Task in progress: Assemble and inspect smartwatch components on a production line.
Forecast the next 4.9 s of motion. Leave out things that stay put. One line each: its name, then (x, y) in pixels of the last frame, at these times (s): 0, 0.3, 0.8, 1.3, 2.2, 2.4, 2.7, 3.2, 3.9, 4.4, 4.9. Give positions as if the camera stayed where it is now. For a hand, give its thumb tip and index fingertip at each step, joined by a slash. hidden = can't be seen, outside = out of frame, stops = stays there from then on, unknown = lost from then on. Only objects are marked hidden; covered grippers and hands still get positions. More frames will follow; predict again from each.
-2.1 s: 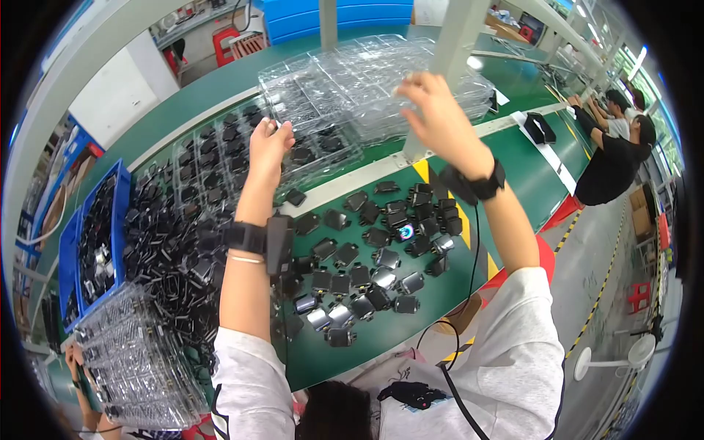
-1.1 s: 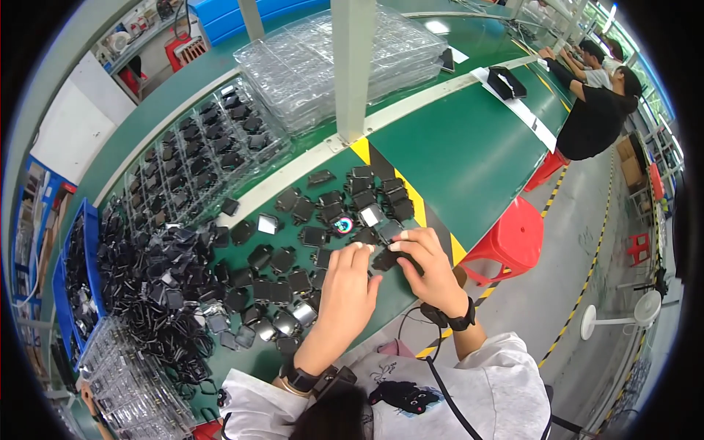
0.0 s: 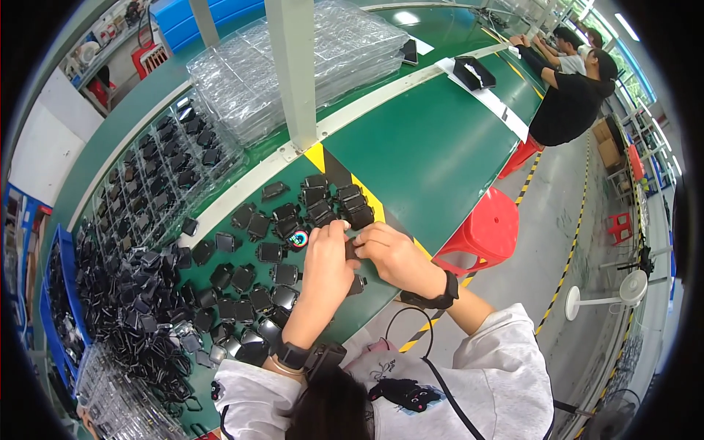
left hand: (351, 264)/(346, 227) (358, 266)/(356, 226) (361, 240)/(355, 200) (358, 247)/(355, 208) (354, 223)/(353, 170) (342, 177)/(332, 130) (345, 186)/(336, 141) (302, 193)/(306, 175) (309, 198)/(308, 179) (307, 181)/(303, 163) (307, 187)/(306, 165)
right hand: (367, 254)/(364, 248) (382, 227)/(384, 218) (379, 233)/(375, 222) (377, 243)/(377, 237) (373, 210)/(372, 202) (367, 169)/(367, 161) (358, 184)/(357, 175) (329, 191)/(319, 180) (325, 195)/(325, 184) (326, 158)/(321, 152) (344, 169)/(340, 161)

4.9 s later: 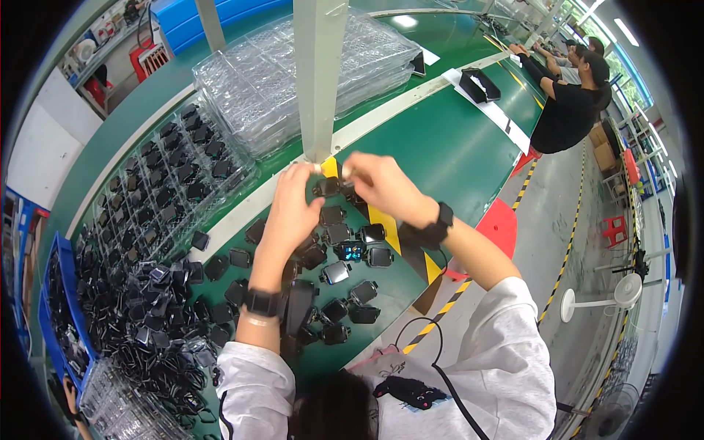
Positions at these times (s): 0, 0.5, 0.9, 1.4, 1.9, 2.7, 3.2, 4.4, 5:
black smartwatch module: (351, 251) (348, 251) (350, 251) (360, 265) hidden hidden hidden hidden hidden
left hand: (320, 202)/(319, 179) (345, 262)/(349, 243) (344, 259)/(338, 232) (330, 244)/(330, 223) (322, 291)/(330, 265) (312, 271)/(306, 241) (315, 275)/(301, 242) (302, 242)/(295, 216) (285, 225)/(279, 202)
right hand: (357, 184)/(353, 176) (360, 261)/(360, 253) (361, 224)/(357, 214) (349, 238)/(347, 230) (351, 271)/(350, 265) (333, 260)/(323, 257) (330, 269)/(326, 266) (324, 216)/(317, 208) (314, 200)/(309, 193)

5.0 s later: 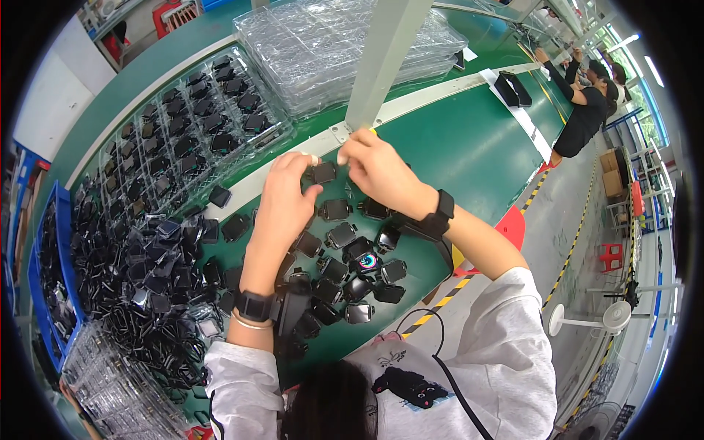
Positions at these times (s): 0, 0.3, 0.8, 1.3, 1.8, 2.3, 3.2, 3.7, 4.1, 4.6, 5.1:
black smartwatch module: hidden hidden hidden hidden hidden hidden hidden (247, 324) (247, 324) (235, 342) (175, 411)
left hand: (318, 192)/(317, 166) (312, 182)/(316, 155) (323, 188)/(326, 160) (350, 395)/(355, 379) (291, 231)/(293, 212) (292, 199)/(289, 168) (230, 322)/(218, 308) (245, 360)/(241, 350) (253, 353)/(245, 343) (251, 328)/(240, 315) (188, 392)/(180, 377)
right hand: (353, 170)/(349, 162) (341, 179)/(338, 171) (384, 133)/(386, 131) (469, 246)/(466, 246) (477, 249)/(472, 250) (313, 186)/(311, 172) (351, 183)/(347, 174) (509, 239)/(502, 240) (467, 247)/(464, 245) (349, 311)/(337, 306) (203, 328)/(192, 328)

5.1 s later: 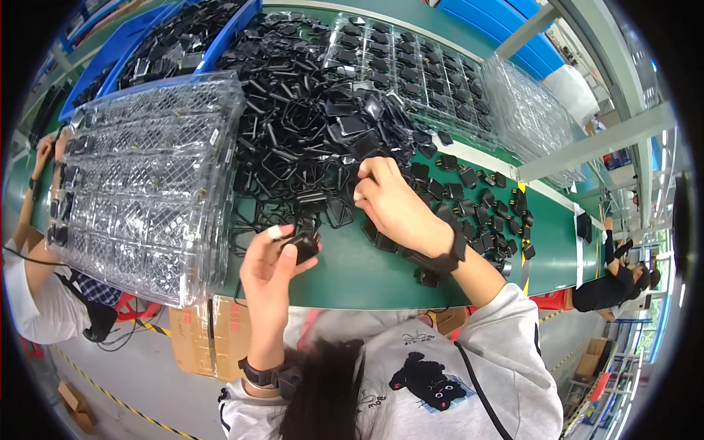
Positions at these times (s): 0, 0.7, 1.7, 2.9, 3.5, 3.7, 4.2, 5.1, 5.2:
black smartwatch module: (299, 247) (363, 287) (362, 252) (374, 267) (371, 271) (371, 274) (368, 294) (320, 263) (320, 263)
black smartwatch module: (429, 276) (429, 276) (429, 276) (429, 276) (429, 276) (429, 276) (429, 276) (330, 281) (307, 273)
translucent square screen cover: hidden (386, 238) (402, 284) hidden hidden hidden hidden hidden hidden
left hand: (292, 247)/(290, 226) (351, 311)/(354, 279) (347, 265)/(344, 239) (354, 295)/(366, 245) (364, 294)/(365, 249) (366, 291)/(366, 256) (371, 301)/(362, 289) (319, 277)/(332, 257) (295, 273)/(305, 251)
right hand: (364, 204)/(362, 193) (373, 299)/(371, 280) (417, 293)/(422, 293) (380, 276)/(385, 247) (377, 278)/(378, 254) (378, 285)/(379, 258) (373, 306)/(380, 283) (361, 246)/(353, 223) (357, 227)/(349, 212)

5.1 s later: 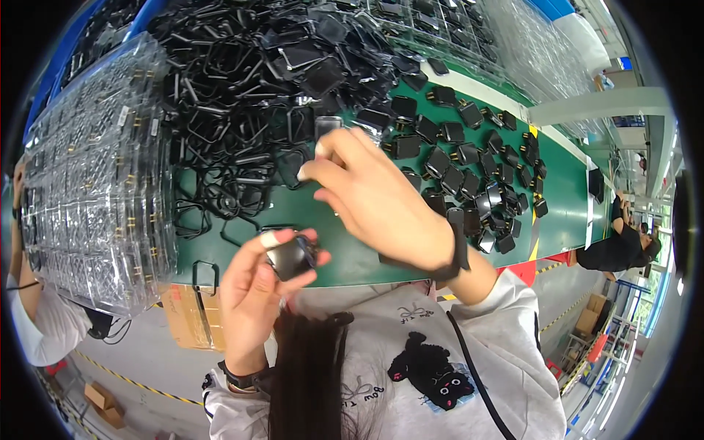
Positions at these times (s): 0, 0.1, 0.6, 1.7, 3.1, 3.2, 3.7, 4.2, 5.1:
black smartwatch module: (292, 258) (259, 252) (314, 248) (306, 229) (349, 254) (339, 239) (346, 235) stops
black smartwatch module: (410, 185) (410, 185) (410, 185) (410, 185) (410, 185) (384, 200) (190, 313) (247, 307) (298, 274)
left hand: (269, 261)/(290, 228) (241, 258)/(257, 223) (314, 266)/(307, 222) (310, 254)/(290, 204) (345, 256)/(335, 244) (348, 240)/(337, 225) (187, 326)/(188, 280) (248, 334)/(223, 286) (281, 299)/(278, 260)
right hand: (331, 207)/(315, 181) (327, 181)/(314, 163) (324, 269)/(309, 230) (361, 227)/(356, 207) (358, 268)/(358, 225) (382, 231)/(384, 186) (268, 304)/(239, 282) (278, 322)/(262, 307) (376, 197)/(345, 181)

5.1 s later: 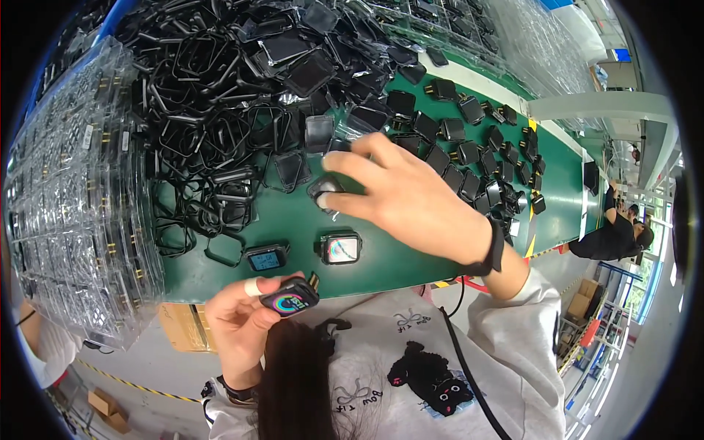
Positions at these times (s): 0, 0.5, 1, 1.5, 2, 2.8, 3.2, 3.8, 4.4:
black smartwatch module: (292, 298) (286, 253) (313, 269) (320, 286) (333, 299) (323, 297) (286, 272) hidden hidden
black smartwatch module: (432, 212) (432, 212) (432, 212) (432, 212) (432, 212) (432, 212) (413, 211) (184, 307) (272, 289)
translucent square screen cover: (326, 192) (288, 252) hidden hidden hidden hidden hidden hidden hidden
black square bezel frame: (224, 250) (224, 250) (224, 250) (224, 250) (224, 250) (224, 250) (224, 250) (228, 275) (273, 286)
left hand: (276, 320)/(269, 280) (272, 271)/(258, 224) (309, 291)/(296, 229) (316, 284)/(305, 264) (333, 298)/(321, 281) (311, 294)/(301, 277) (283, 280)/(263, 253) (194, 318)/(167, 287) (274, 308)/(259, 267)
right hand: (369, 206)/(336, 191) (348, 245)/(321, 233) (335, 267)/(318, 249) (326, 297)/(330, 271) (334, 305)/(341, 276) (345, 300)/(340, 281) (399, 236)/(407, 205) (241, 277)/(233, 265) (288, 280)/(279, 255)

